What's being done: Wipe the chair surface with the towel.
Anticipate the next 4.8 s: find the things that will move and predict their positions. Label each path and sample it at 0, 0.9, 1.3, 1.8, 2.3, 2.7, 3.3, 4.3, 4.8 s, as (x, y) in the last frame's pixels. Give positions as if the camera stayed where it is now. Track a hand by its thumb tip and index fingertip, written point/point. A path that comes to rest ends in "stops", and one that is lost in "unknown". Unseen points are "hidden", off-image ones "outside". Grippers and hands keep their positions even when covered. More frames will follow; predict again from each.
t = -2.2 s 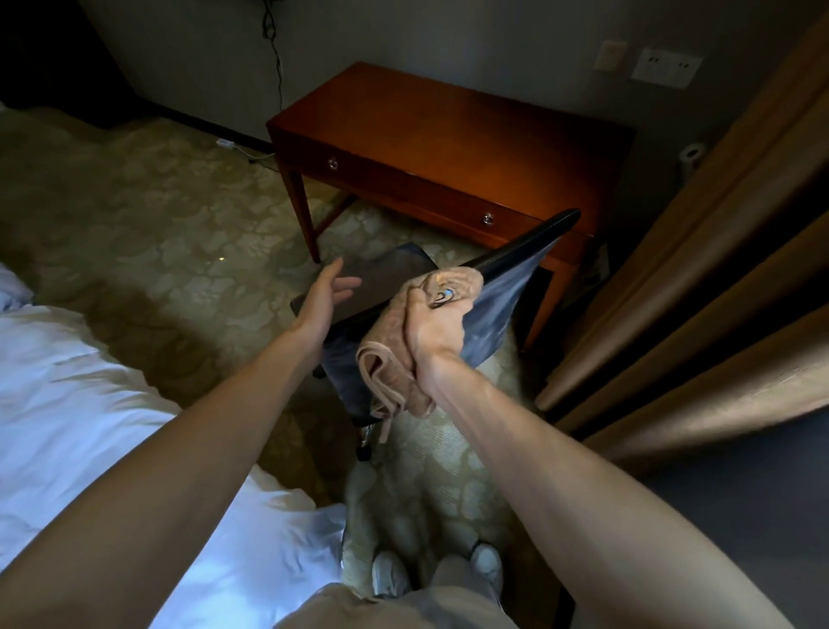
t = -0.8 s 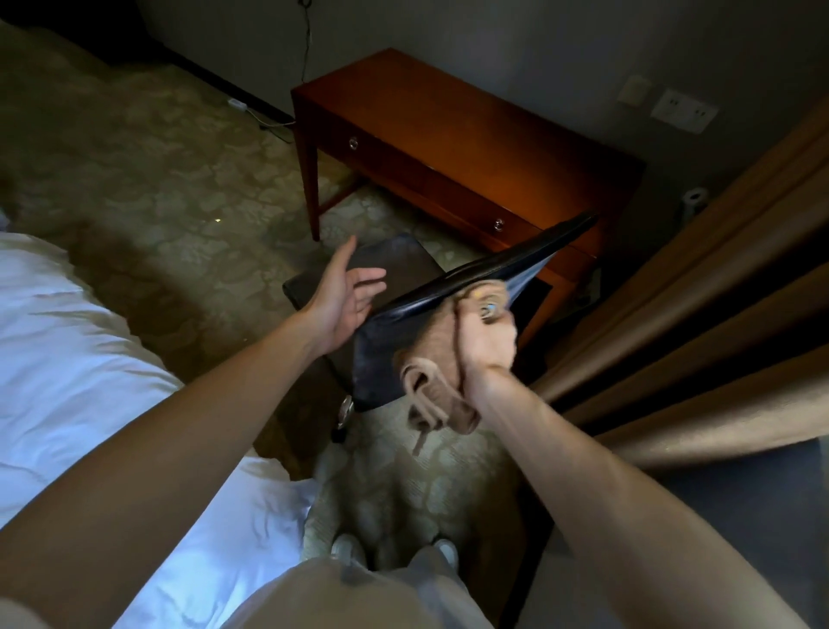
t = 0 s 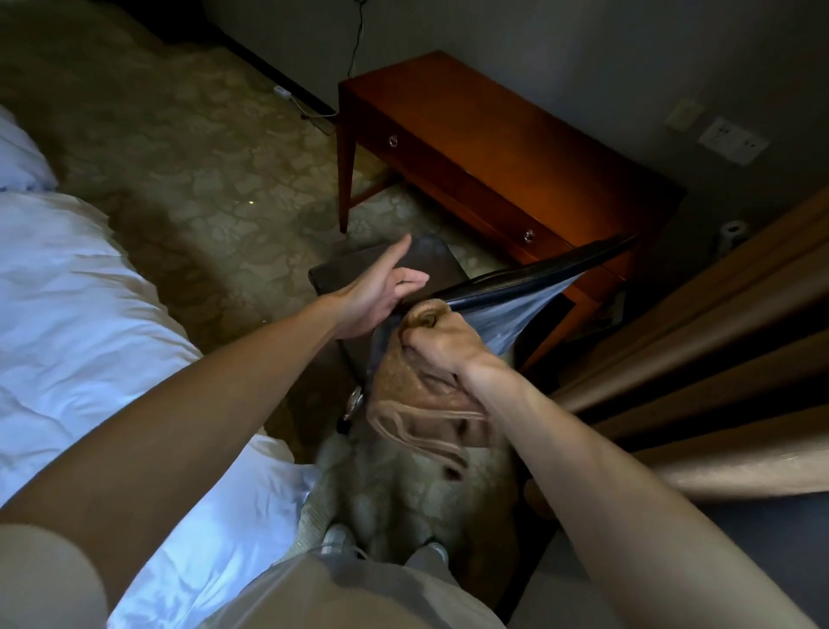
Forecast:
peach-brown towel: (417, 392) (394, 400) (405, 404) (434, 377) (433, 361) (392, 377) (474, 369) (527, 330) (499, 356)
black swivel office chair: (473, 322) (463, 326) (470, 326) (475, 318) (459, 320) (464, 328) (447, 336) (466, 352) (433, 365)
left hand: (412, 237)/(426, 280) (387, 238)/(413, 276) (397, 236)/(428, 273) (410, 256)/(430, 290) (400, 260)/(420, 289) (380, 243)/(410, 286) (454, 245)/(457, 262) (509, 275)/(496, 253) (470, 279)/(459, 269)
right hand: (399, 336)/(410, 334) (382, 345)/(403, 341) (388, 350)/(403, 336) (437, 327)/(457, 304) (431, 324)/(453, 287) (389, 361)/(390, 337) (476, 347)/(493, 319) (556, 311)/(574, 291) (525, 337)/(544, 320)

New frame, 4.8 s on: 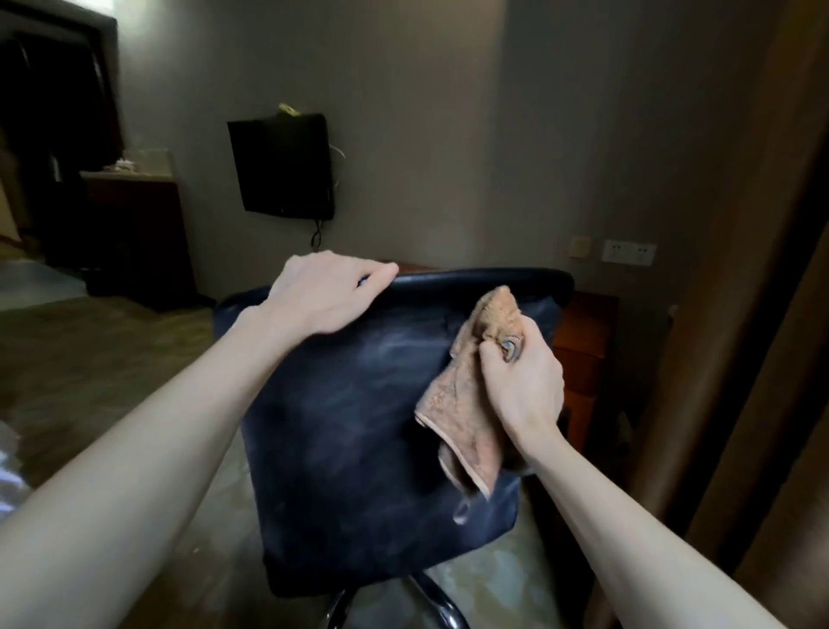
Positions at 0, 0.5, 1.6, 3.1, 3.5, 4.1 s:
peach-brown towel: (469, 389) (535, 343) (405, 340) (479, 338) (473, 338) (485, 324)
black swivel office chair: (382, 421) (370, 415) (329, 418) (353, 410) (348, 404) (346, 403)
left hand: (392, 265)/(387, 283) (322, 253)/(336, 264) (326, 257)/(319, 283) (388, 260)/(375, 284) (379, 262)/(371, 281) (344, 259)/(339, 307)
right hand: (490, 343)/(505, 322) (570, 309)/(609, 279) (367, 349)/(415, 310) (437, 319)/(495, 323) (469, 327)/(509, 315) (451, 314)/(503, 312)

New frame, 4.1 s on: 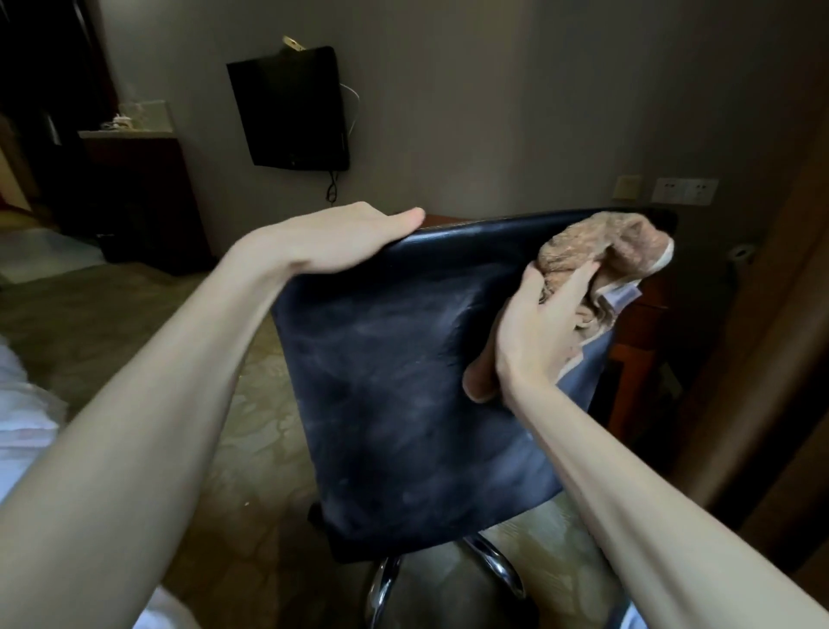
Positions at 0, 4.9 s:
black swivel office chair: (434, 376) (545, 412)
left hand: (428, 205)/(415, 265) (505, 245)/(517, 226)

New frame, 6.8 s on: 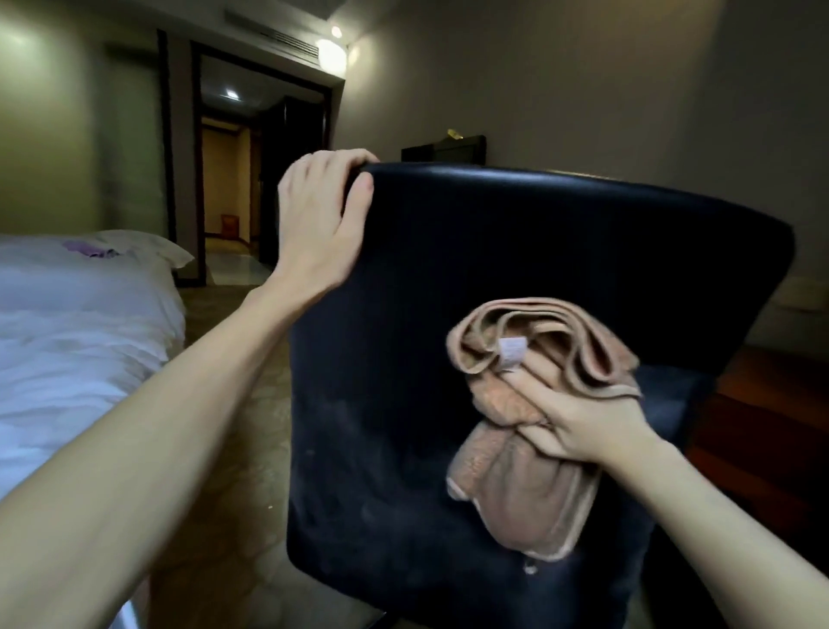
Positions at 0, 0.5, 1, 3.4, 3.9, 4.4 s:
peach-brown towel: (531, 421) (582, 424) (631, 426) hidden hidden hidden
black swivel office chair: (479, 396) (505, 396) (535, 396) hidden hidden hidden

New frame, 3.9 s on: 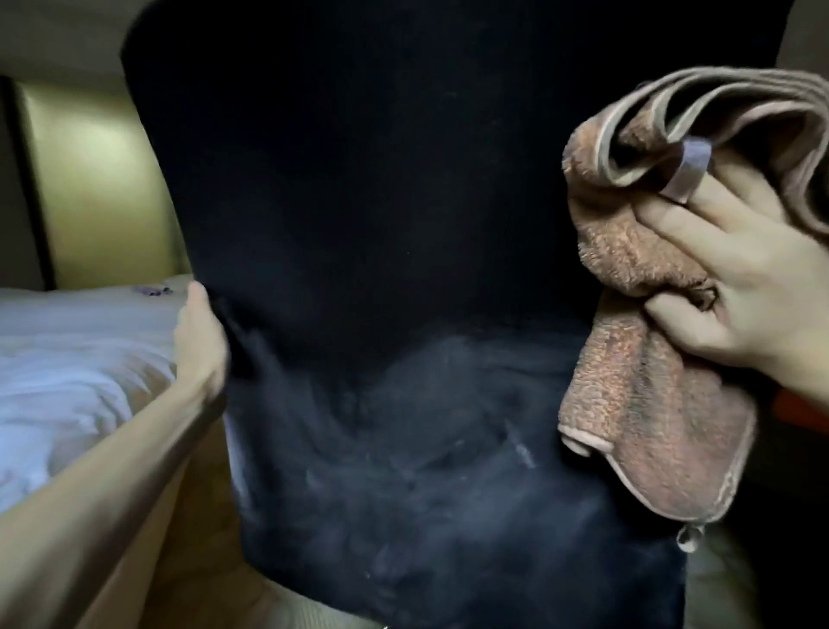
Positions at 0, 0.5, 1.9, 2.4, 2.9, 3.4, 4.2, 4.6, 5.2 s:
peach-brown towel: hidden hidden (536, 353) (376, 427) (403, 354) (325, 360) (303, 341) (310, 460) (313, 404)
black swivel office chair: hidden hidden (449, 302) (481, 322) (451, 320) (462, 297) (460, 294) (445, 311) (434, 324)

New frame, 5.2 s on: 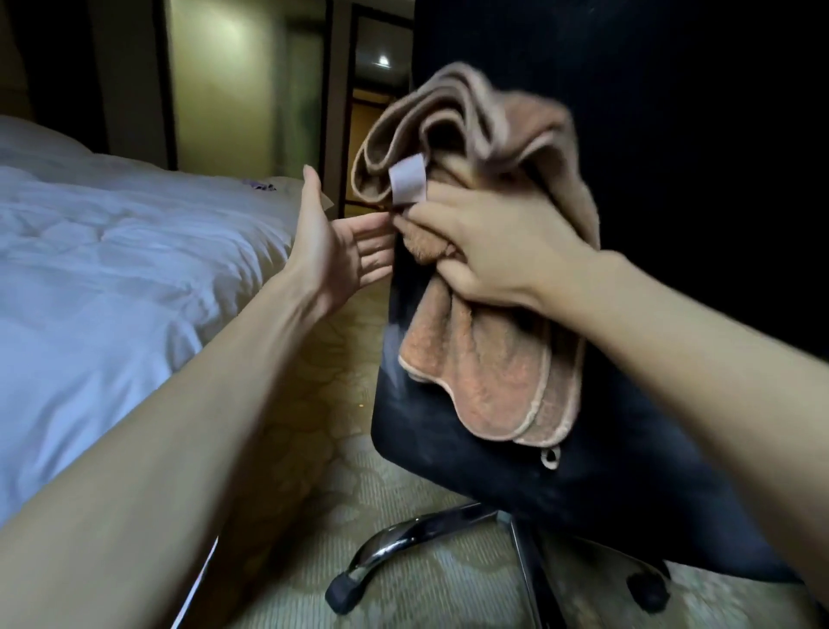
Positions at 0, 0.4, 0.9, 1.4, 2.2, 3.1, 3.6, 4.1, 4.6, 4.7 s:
peach-brown towel: (486, 266) (434, 420) (484, 282) (425, 424) (428, 442) (428, 425) (439, 479) (526, 296) (486, 406) (469, 455)
black swivel office chair: (628, 214) (600, 228) (604, 228) (572, 239) (554, 247) (536, 258) (550, 245) (622, 218) (613, 224) (604, 231)
left hand: (313, 167)/(404, 223) (315, 171)/(405, 228) (319, 174)/(406, 222) (364, 220)/(405, 265) (379, 241)/(403, 294) (386, 274)/(380, 307) (388, 324)/(382, 336) (393, 308)/(384, 313) (414, 293)/(381, 283) (414, 289)/(380, 283)
right hand: (435, 251)/(412, 219) (388, 407)/(383, 409) (434, 270)/(403, 236) (392, 415)/(386, 416) (388, 428)/(388, 436) (393, 405)/(381, 403) (383, 460)/(368, 435) (495, 270)/(453, 226) (463, 408)/(435, 352) (457, 470)/(427, 421)

